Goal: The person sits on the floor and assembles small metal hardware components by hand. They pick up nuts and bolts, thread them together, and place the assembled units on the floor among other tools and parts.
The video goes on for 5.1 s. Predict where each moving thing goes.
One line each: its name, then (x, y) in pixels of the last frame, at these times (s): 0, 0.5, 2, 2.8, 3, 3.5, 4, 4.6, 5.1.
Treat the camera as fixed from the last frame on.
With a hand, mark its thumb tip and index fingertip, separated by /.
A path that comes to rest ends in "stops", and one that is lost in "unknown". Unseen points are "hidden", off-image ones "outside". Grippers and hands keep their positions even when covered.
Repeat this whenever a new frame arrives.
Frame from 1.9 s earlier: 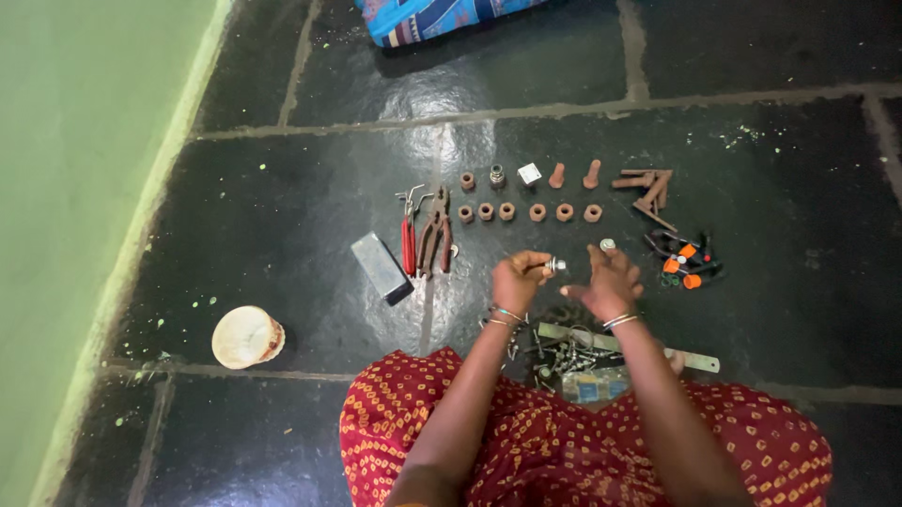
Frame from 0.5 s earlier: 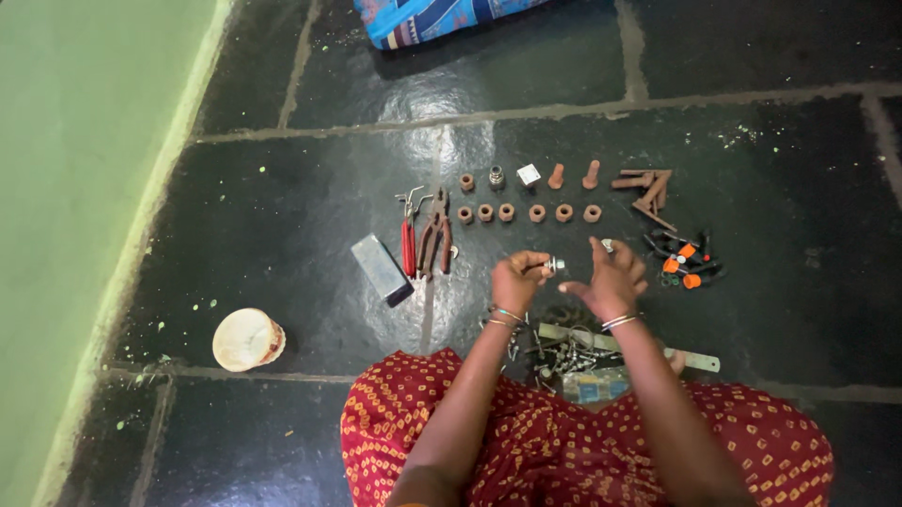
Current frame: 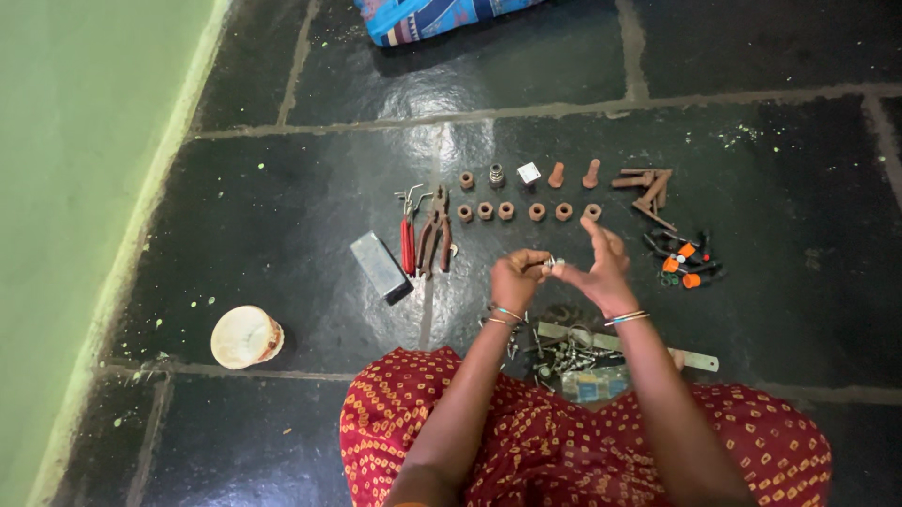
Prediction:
silver bolt with wide washer and nut: (554, 262) (553, 264) (554, 263) (588, 260) (596, 255) (581, 262) (588, 252) (587, 242) (587, 242)
left hand: (545, 267)/(548, 257) (543, 267)/(547, 256) (546, 269)/(547, 259) (543, 260)/(538, 241) (541, 257)/(536, 239) (543, 256)/(539, 240) stops
right hand: (552, 272)/(585, 218) (559, 290)/(589, 235) (554, 274)/(555, 250) (591, 264)/(589, 253) (599, 263)/(594, 248) (583, 266)/(586, 250) (595, 258)/(593, 239) (627, 257)/(624, 227) (614, 244)/(614, 234)

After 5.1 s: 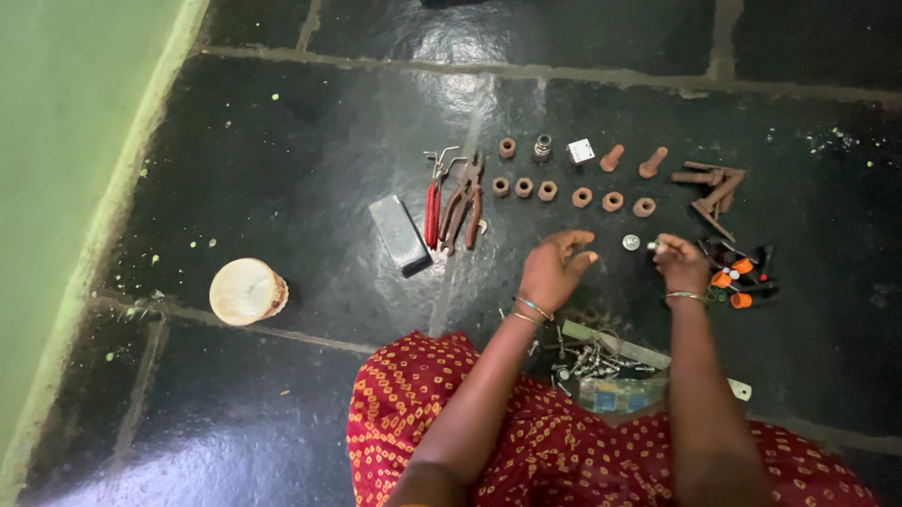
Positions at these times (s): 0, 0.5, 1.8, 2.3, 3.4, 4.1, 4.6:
small silver bolt with nut: hidden hidden hidden hidden (609, 320) (608, 288) (612, 288)
left hand: (594, 258)/(588, 235) (592, 258)/(586, 236) (594, 262)/(589, 242) (598, 262)/(592, 241) (590, 266)/(584, 242) (601, 259)/(590, 257) (608, 276)/(606, 282)
right hand: (655, 244)/(657, 233) (683, 230)/(667, 222) (645, 252)/(655, 224) (635, 244)/(638, 230) (613, 325)/(615, 318) (605, 295)/(606, 272) (617, 289)/(610, 285)

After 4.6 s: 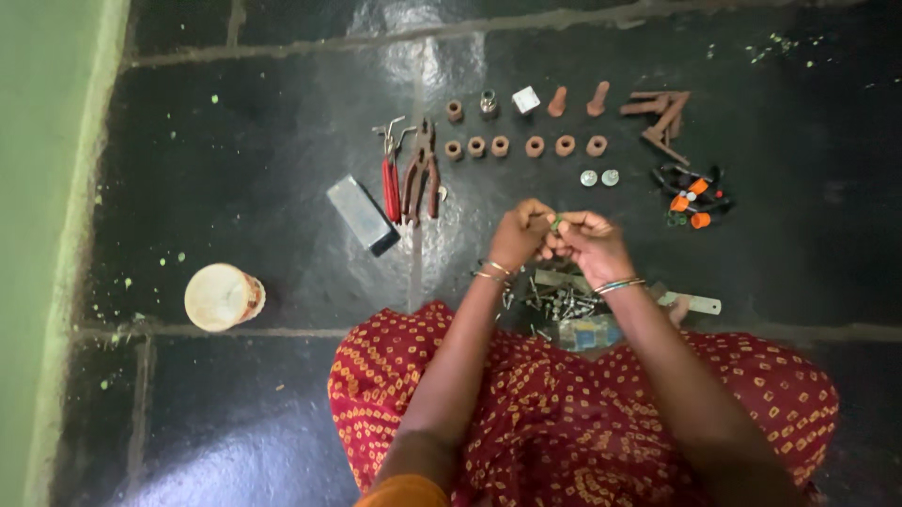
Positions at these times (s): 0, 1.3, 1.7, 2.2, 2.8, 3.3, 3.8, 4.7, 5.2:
small silver bolt with nut: (555, 224) (603, 197) (564, 186) (548, 174) (560, 186) stops
left hand: (553, 214)/(554, 221) (522, 189)/(521, 179) (508, 177)/(507, 169) (517, 170)/(515, 162) (525, 179)/(522, 171) (528, 191)/(527, 184) (538, 198)/(538, 192) (564, 226)/(561, 203) (552, 218)/(550, 209)
right hand: (563, 225)/(558, 223) (612, 200)/(612, 195) (582, 189)/(582, 182) (564, 178)/(566, 171) (565, 287)/(558, 283) (561, 289)/(555, 286) (561, 295)/(546, 283) (581, 209)/(569, 206) (565, 220)/(560, 211)

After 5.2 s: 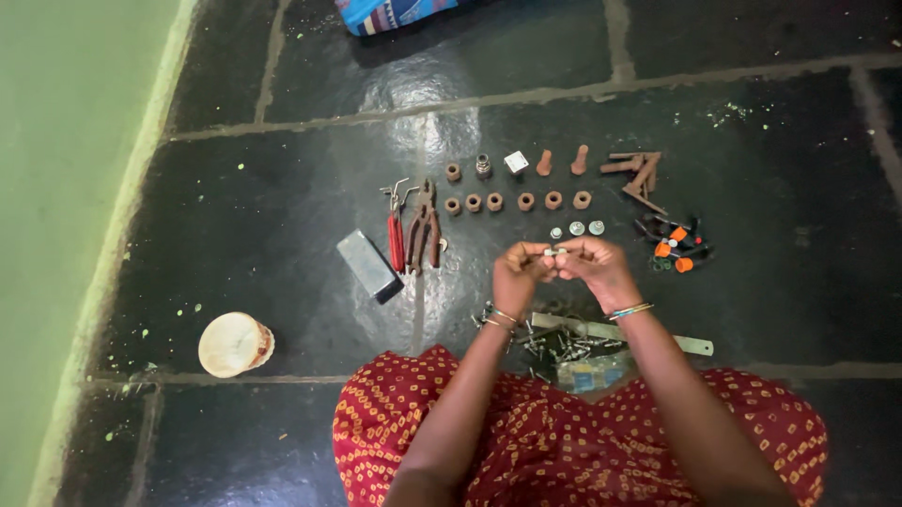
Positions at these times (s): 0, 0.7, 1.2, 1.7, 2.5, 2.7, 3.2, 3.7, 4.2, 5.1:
small silver bolt with nut: (554, 252) (557, 252) (555, 255) (555, 256) (562, 252) (557, 238) (541, 226) stops
left hand: (549, 257)/(548, 249) (552, 258)/(553, 250) (544, 251)/(546, 260) (542, 249)/(548, 267) (493, 212)/(496, 211) (499, 211)/(500, 208) (504, 211)/(504, 205) (514, 217)/(514, 210) (513, 228)/(514, 225) (564, 264)/(560, 248)
right hand: (561, 258)/(557, 250) (560, 255)/(557, 248) (554, 262)/(549, 252) (550, 265)/(548, 253) (566, 258)/(568, 248) (561, 242)/(561, 236) (548, 233)/(546, 219) (583, 345)/(573, 340) (557, 342)/(560, 339) (574, 255)/(574, 248)

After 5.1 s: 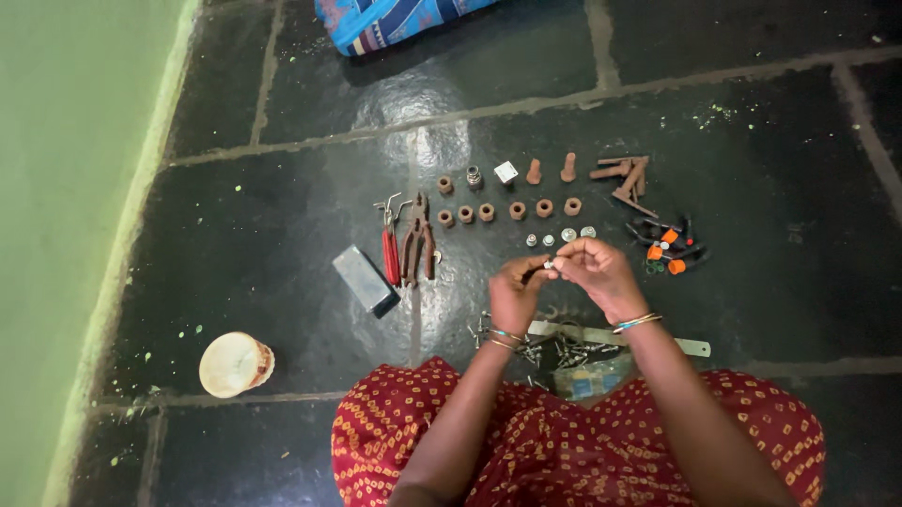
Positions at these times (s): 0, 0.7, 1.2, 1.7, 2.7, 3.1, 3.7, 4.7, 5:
right hand: (559, 263)/(559, 256) (563, 265)/(560, 254) (565, 278)/(558, 276) (581, 263)/(567, 245) (581, 272)/(559, 274) (556, 264)/(551, 269) (559, 273)/(556, 261) (558, 267)/(555, 267) (564, 263)/(560, 261)

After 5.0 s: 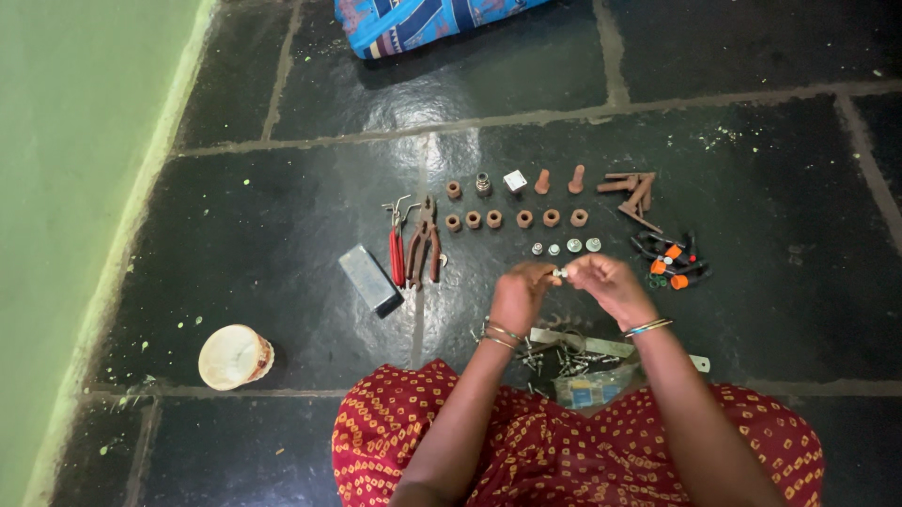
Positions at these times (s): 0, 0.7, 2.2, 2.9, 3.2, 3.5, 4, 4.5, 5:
right hand: (570, 271)/(566, 269) (566, 276)/(564, 266) (567, 285)/(567, 261) (568, 285)/(565, 263) (565, 289)/(565, 257) (593, 289)/(566, 274) (585, 284)/(558, 265) (584, 274)/(571, 246) (574, 281)/(567, 272)

